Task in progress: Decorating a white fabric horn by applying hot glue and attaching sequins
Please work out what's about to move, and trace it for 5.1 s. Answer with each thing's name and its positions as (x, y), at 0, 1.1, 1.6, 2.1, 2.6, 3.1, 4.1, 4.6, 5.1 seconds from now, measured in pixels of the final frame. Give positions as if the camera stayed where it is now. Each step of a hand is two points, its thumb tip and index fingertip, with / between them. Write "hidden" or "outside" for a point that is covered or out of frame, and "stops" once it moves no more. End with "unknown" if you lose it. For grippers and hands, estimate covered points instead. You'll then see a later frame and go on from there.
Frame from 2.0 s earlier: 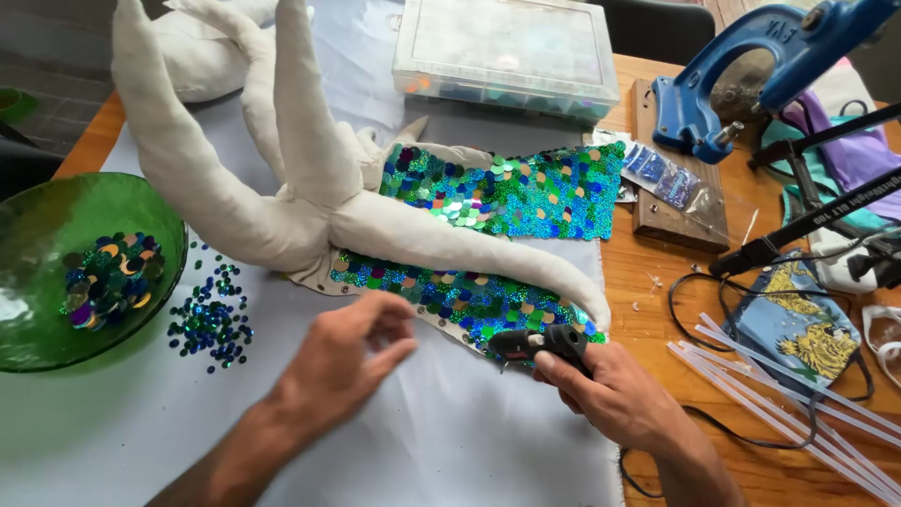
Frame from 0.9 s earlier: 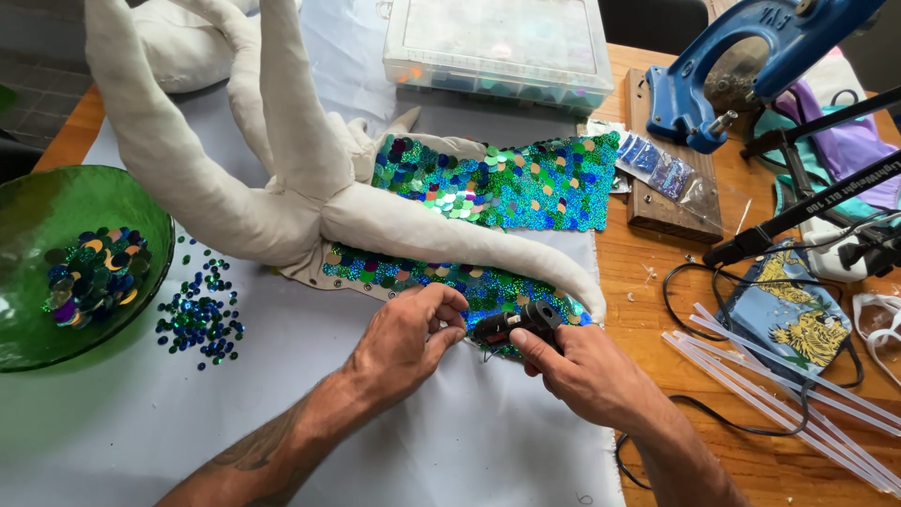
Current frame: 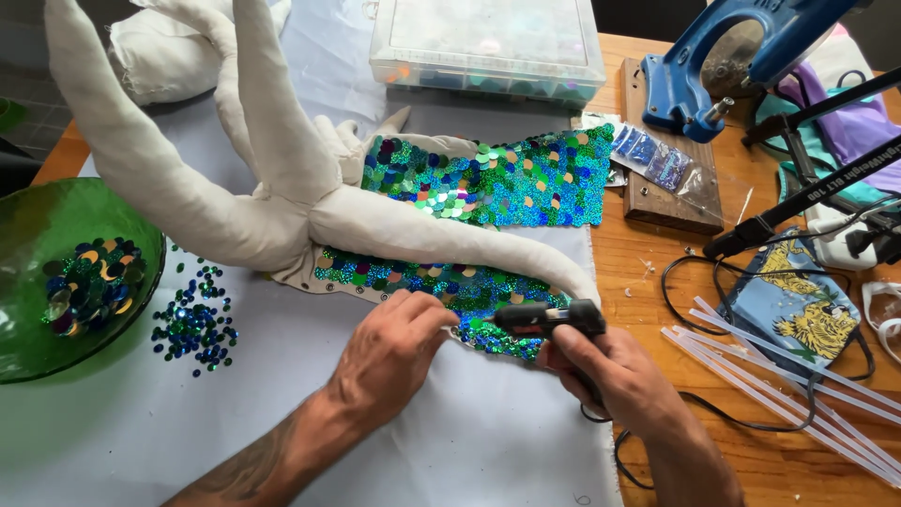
black hot glue gun: (556, 318) (575, 316) (574, 315) (572, 314) (564, 320) (559, 322) (551, 320) (549, 324) (509, 303)
small dark sequin: hidden hidden hidden hidden hidden (258, 382) (259, 368) (260, 360) (428, 312)
left hand: (445, 331)/(451, 321) (407, 351)/(416, 369) (199, 333)/(223, 305) (220, 321)/(238, 308) (297, 326)/(305, 311) (253, 393)/(258, 363) (208, 411)/(253, 376) (246, 384)/(256, 359) (407, 322)/(431, 312)
right hand: (558, 333)/(549, 376) (583, 330)/(555, 355) (581, 327)/(551, 350) (577, 325)/(549, 351) (566, 334)/(541, 362) (561, 337)/(544, 349) (555, 337)/(534, 362) (552, 337)/(532, 366) (506, 313)/(516, 370)

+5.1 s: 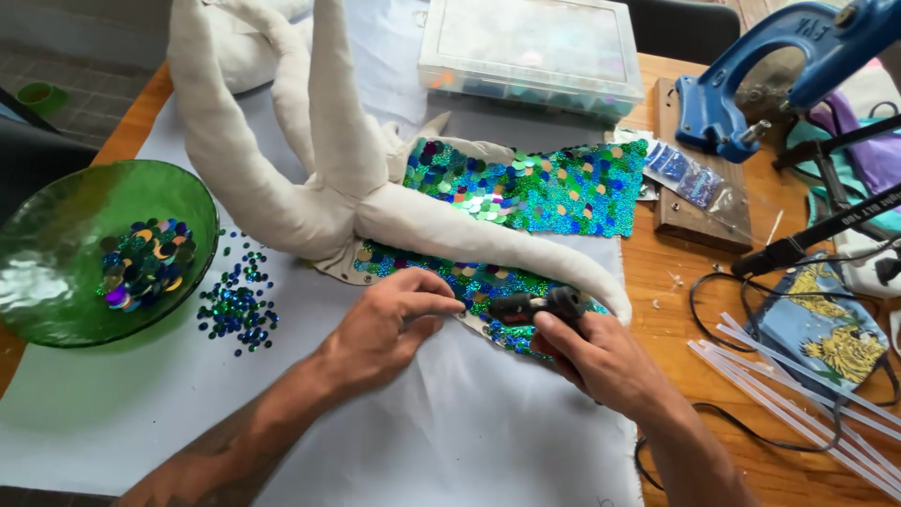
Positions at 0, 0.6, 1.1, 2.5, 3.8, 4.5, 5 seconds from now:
black hot glue gun: (542, 306) (537, 309) (538, 307) (543, 307) (586, 301) (576, 304) (602, 299)
left hand: (442, 317)/(466, 309) (450, 325)/(470, 320) (459, 329)/(478, 327) (439, 318)/(471, 312) (420, 344)/(478, 318) (420, 350)/(466, 314) (384, 418)/(362, 394)
right hand: (539, 315)/(545, 371) (526, 312)/(565, 374) (530, 316)/(556, 368) (542, 313)/(550, 367) (596, 312)/(566, 351) (581, 317)/(563, 356) (613, 316)/(571, 335)

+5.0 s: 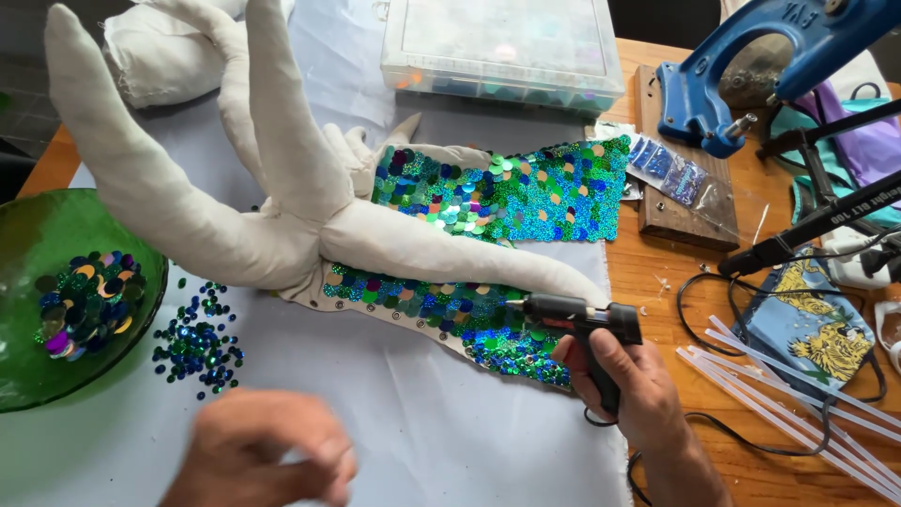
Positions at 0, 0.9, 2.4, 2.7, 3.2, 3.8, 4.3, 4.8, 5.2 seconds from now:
black hot glue gun: (587, 317) (606, 321) (521, 353) (518, 344) (520, 331) (510, 323) (523, 326) (539, 324) (539, 323)
left hand: (350, 489)/(323, 465) (184, 394)/(193, 366) (395, 373)/(392, 377) (404, 383)/(410, 387) (456, 339)/(450, 344) (457, 334)/(447, 342) (437, 332)/(442, 343) (435, 349)/(453, 344) (435, 349)/(458, 338)
right hand: (599, 337)/(556, 355) (620, 339)/(569, 354) (523, 368)/(524, 410) (523, 359)/(514, 401) (514, 340)/(552, 405) (505, 330)/(550, 389) (518, 334)/(540, 397) (538, 332)/(549, 393) (538, 333)/(549, 391)

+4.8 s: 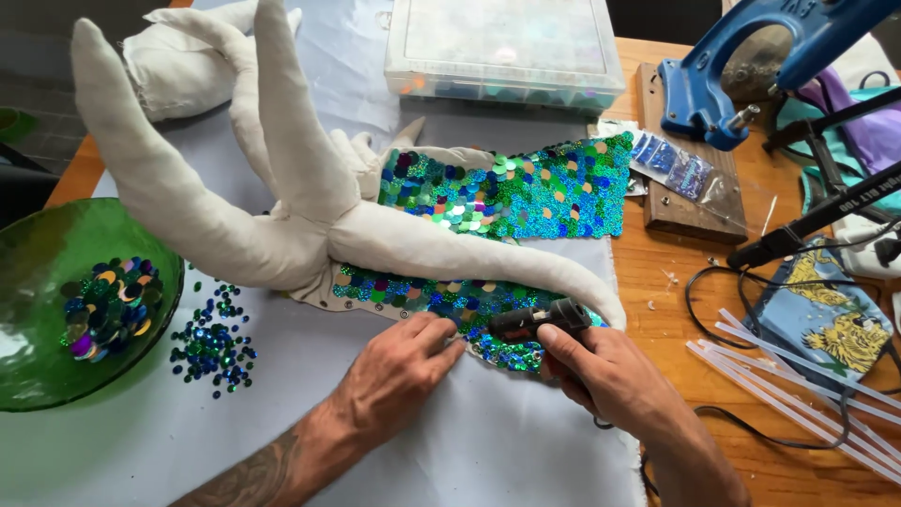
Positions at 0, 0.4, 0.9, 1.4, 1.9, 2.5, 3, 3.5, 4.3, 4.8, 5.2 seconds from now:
black hot glue gun: (542, 320) (542, 319) (546, 317) (558, 310) (579, 316) (577, 319) (572, 323) (571, 321) (541, 329) (527, 329) (520, 324)
small green sequin: hidden hidden (464, 323) (409, 374) (409, 374) (409, 374) (409, 374) (409, 374) (409, 374) hidden hidden
left hand: (440, 347)/(458, 342) (440, 347)/(463, 335) (442, 341)/(466, 324) (364, 347)/(340, 354) (223, 372)/(234, 378) (227, 351)/(246, 344) (224, 361)/(252, 353) (236, 359)/(239, 347) (408, 383)/(408, 367) (435, 357)/(426, 353) (456, 340)/(451, 341)
right hand: (541, 327)/(554, 388) (541, 328)/(554, 386) (545, 326)/(553, 384) (564, 321)/(551, 368) (593, 330)/(551, 360) (589, 335)/(547, 361) (585, 341)/(546, 365) (584, 339)/(545, 361) (546, 343)/(552, 395) (526, 337)/(545, 397) (516, 338)/(548, 391)

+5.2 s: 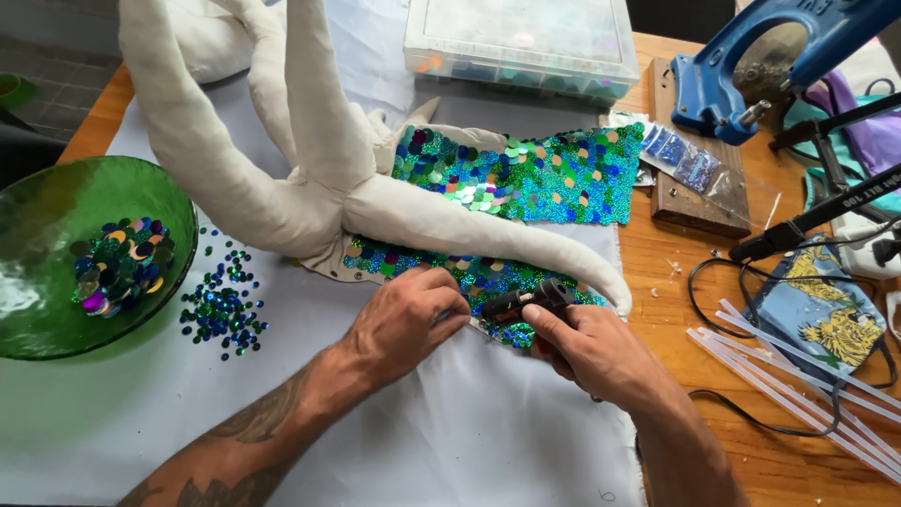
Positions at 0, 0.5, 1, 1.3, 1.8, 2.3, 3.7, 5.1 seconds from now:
black hot glue gun: (529, 300) (533, 301) (550, 298) (550, 297) (558, 292) (574, 301) (561, 303) (538, 307)
left hand: (464, 315)/(459, 315) (470, 316)/(467, 315) (465, 326)/(467, 321) (454, 315)/(462, 321) (420, 344)/(435, 335) (241, 331)/(253, 323) (256, 297)/(251, 319) (468, 322)/(472, 327)
right hand: (525, 313)/(554, 365) (521, 310)/(555, 366) (542, 308)/(567, 366) (553, 304)/(557, 361) (566, 304)/(555, 354) (587, 310)/(549, 355) (567, 315)/(553, 355) (531, 317)/(558, 370)

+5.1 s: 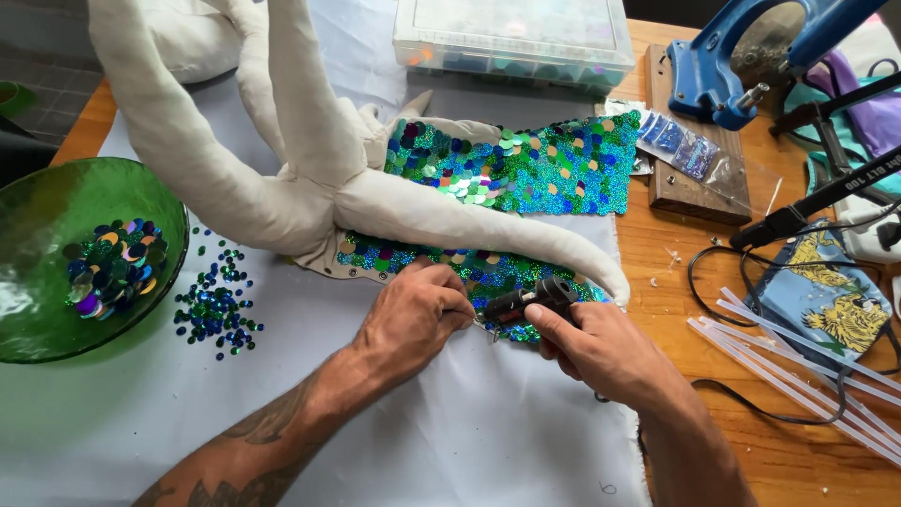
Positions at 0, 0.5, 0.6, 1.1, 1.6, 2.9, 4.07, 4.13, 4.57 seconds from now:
black hot glue gun: (532, 300) (547, 293) (548, 294) (550, 295) (548, 296) (521, 265) (551, 295) (583, 287) (570, 314)
left hand: (463, 317)/(466, 322) (456, 319)/(455, 319) (460, 321)/(462, 325) (449, 327)/(465, 313) (444, 337)/(464, 319) (399, 331)/(370, 351) (341, 448)/(305, 415) (347, 436)/(311, 417) (410, 409)/(412, 405)
right hand: (525, 310)/(554, 364) (539, 304)/(575, 370) (542, 304)/(575, 368) (552, 304)/(563, 362) (553, 310)/(555, 363) (514, 297)/(492, 266) (564, 336)/(522, 322) (597, 332)/(544, 322) (583, 359)/(532, 318)

